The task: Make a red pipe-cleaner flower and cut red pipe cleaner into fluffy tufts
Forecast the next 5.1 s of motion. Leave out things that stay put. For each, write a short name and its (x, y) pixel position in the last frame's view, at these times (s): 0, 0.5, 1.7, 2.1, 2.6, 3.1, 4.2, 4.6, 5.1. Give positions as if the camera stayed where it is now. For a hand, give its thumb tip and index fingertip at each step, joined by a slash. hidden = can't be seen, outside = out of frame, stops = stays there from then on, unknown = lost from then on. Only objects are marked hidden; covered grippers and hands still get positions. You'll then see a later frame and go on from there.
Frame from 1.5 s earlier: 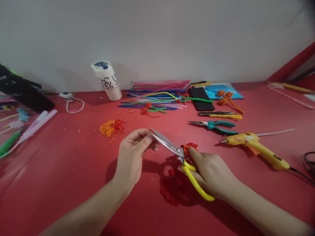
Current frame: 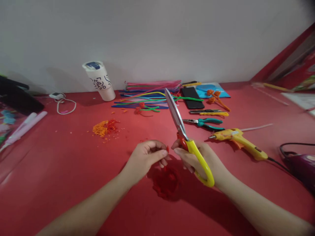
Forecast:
yellow and red handled scissors: (187, 141) (178, 147) (183, 136) (179, 138) (177, 142) (171, 157) (175, 148) (176, 151) (175, 155)
short red pipe-cleaner piece: (167, 149) (173, 157) hidden hidden hidden (185, 141) stops
short red pipe-cleaner piece: hidden hidden hidden hidden (166, 169) hidden (170, 156) (149, 134) (143, 130)
left hand: (168, 152)/(167, 152) (174, 163)/(175, 164) (136, 131)/(139, 121) (161, 164)/(170, 166) (164, 168)/(169, 172) (169, 164)/(172, 164) (173, 159)/(169, 159) (151, 138)/(149, 138) (146, 134)/(145, 134)
right hand: (175, 149)/(175, 151) (176, 159)/(181, 160) (186, 142)/(192, 143) (184, 144)/(189, 145) (181, 150)/(188, 151) (170, 165)/(181, 165) (170, 156)/(178, 158) (175, 157)/(181, 152) (174, 160)/(183, 157)

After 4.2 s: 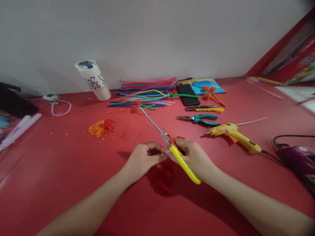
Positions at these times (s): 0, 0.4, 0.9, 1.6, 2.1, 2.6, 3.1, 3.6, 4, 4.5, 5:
yellow and red handled scissors: (171, 145) (172, 148) (171, 152) (171, 152) (171, 152) (169, 148) (176, 146) (173, 144) (175, 143) (171, 150) (172, 151)
short red pipe-cleaner piece: (165, 153) (144, 132) (138, 128) (137, 128) (137, 128) (143, 131) (165, 153) (165, 153) (159, 143) (138, 128) (138, 128)
left hand: (168, 156)/(165, 156) (146, 136)/(144, 136) (141, 133)/(140, 132) (141, 133)/(140, 132) (140, 132)/(139, 131) (145, 135)/(144, 134) (169, 159)/(168, 159) (162, 159)/(169, 161) (159, 148)/(159, 148) (142, 134)/(142, 133) (141, 133)/(142, 131)
right hand: (166, 153)/(174, 155) (171, 154)/(177, 149) (169, 157)/(179, 154) (170, 157)/(180, 155) (169, 158)/(180, 157) (168, 152)/(178, 155) (167, 156)/(174, 157) (167, 155)/(173, 156) (168, 152)/(178, 152) (171, 155)/(177, 150) (170, 155)/(179, 152)

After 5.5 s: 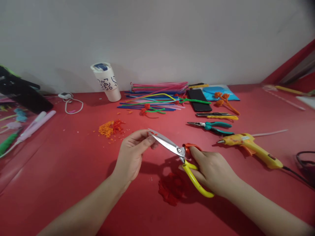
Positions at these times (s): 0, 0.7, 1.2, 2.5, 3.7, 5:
yellow and red handled scissors: (184, 159) (194, 148) (189, 151) (182, 158) (189, 150) (180, 157)
short red pipe-cleaner piece: (152, 132) (169, 148) (179, 159) (149, 131) (167, 145) (151, 130)
left hand: (154, 138)/(154, 136) (171, 153)/(171, 154) (180, 164)/(179, 163) (154, 138)/(153, 137) (169, 149)/(168, 149) (154, 137)/(154, 138)
right hand: (181, 165)/(190, 161) (182, 155)/(183, 157) (183, 163)/(187, 164) (181, 163)/(188, 159) (181, 157)/(186, 160) (179, 164)/(185, 159)

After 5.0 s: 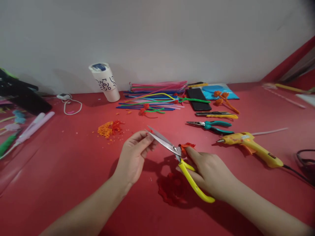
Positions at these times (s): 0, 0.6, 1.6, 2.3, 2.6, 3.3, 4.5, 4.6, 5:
yellow and red handled scissors: (180, 157) (179, 158) (178, 159) (179, 158) (178, 159) (178, 159) (178, 157) (179, 154) (191, 143)
short red pipe-cleaner piece: (150, 130) (147, 131) (145, 131) (145, 130) (145, 131) (146, 132) (144, 130) (148, 133) (178, 158)
left hand: (153, 137)/(152, 139) (147, 136)/(150, 138) (146, 135)/(148, 135) (145, 135)/(147, 134) (145, 135)/(147, 134) (147, 137)/(148, 136) (147, 136)/(149, 135) (150, 136)/(151, 137) (181, 164)/(179, 168)
right hand: (179, 164)/(185, 159) (179, 164)/(188, 163) (177, 165)/(185, 162) (177, 165)/(187, 163) (178, 165)/(184, 161) (178, 166)/(187, 163) (179, 162)/(190, 164) (177, 161)/(188, 165) (179, 154)/(181, 157)

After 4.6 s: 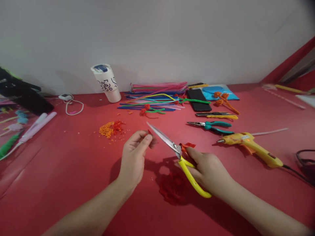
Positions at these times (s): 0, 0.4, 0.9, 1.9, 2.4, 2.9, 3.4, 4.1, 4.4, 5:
yellow and red handled scissors: (180, 154) (192, 142) (192, 136) (188, 140) (183, 153) (180, 155) (182, 152) (180, 158) stops
short red pipe-cleaner piece: (150, 132) (179, 157) hidden hidden hidden hidden hidden hidden hidden hidden
short red pipe-cleaner piece: hidden hidden hidden (175, 168) (177, 158) (176, 159) (161, 139) (149, 132) stops
left hand: (151, 136)/(152, 136) (182, 163)/(180, 168) (157, 146)/(158, 150) (172, 168)/(176, 174) (177, 161)/(178, 162) (171, 162)/(177, 164) (162, 142)/(161, 144) (150, 136)/(152, 137) (151, 139)/(154, 143) (150, 137)/(152, 141)
right hand: (178, 161)/(189, 165) (180, 154)/(182, 157) (198, 145)/(203, 148) (191, 150)/(199, 151) (178, 162)/(184, 164) (179, 164)/(190, 167) (180, 162)/(190, 160) (178, 165)/(186, 159) (177, 165)/(187, 162) (180, 163)/(186, 159)

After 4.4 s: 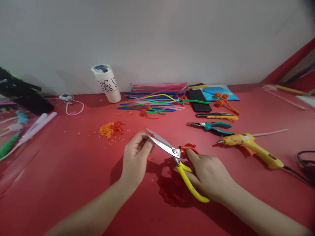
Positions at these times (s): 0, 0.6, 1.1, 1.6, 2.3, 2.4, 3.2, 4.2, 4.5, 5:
yellow and red handled scissors: (179, 159) (180, 159) (181, 159) (181, 159) (180, 154) (179, 153) (185, 155) (194, 147) (187, 151) (181, 157)
short red pipe-cleaner piece: (150, 134) (149, 132) (148, 132) (148, 132) (154, 138) (154, 139) (178, 163) (175, 154) (160, 139) (149, 133)
left hand: (151, 140)/(154, 144) (150, 137)/(152, 141) (150, 138)/(153, 140) (150, 137)/(152, 137) (154, 141)/(153, 146) (154, 142)/(153, 146) (178, 168)/(178, 169) (175, 158)/(174, 159) (162, 144)/(158, 142) (151, 138)/(150, 137)
right hand: (177, 166)/(187, 163) (180, 164)/(186, 160) (180, 164)/(187, 161) (179, 165)/(189, 164) (178, 161)/(187, 160) (178, 160)/(189, 161) (182, 165)/(184, 166) (183, 158)/(187, 160) (180, 160)/(189, 160) (180, 164)/(186, 159)

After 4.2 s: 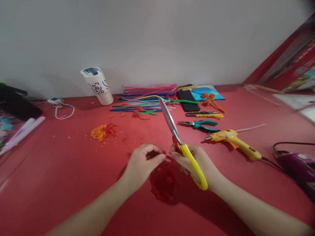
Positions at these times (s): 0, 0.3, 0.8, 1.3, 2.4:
yellow and red handled scissors: (181, 144) (175, 149) (171, 155) (171, 156) (172, 151)
short red pipe-cleaner piece: (164, 152) (150, 138) (138, 133) (138, 133) (147, 137)
left hand: (164, 156)/(163, 157) (151, 143)/(148, 142) (141, 137)/(140, 137) (141, 138)/(140, 138) (148, 140)/(148, 140)
right hand: (171, 155)/(175, 157) (170, 158)/(178, 157) (170, 162)/(177, 156) (171, 162)/(178, 159) (169, 157)/(178, 160)

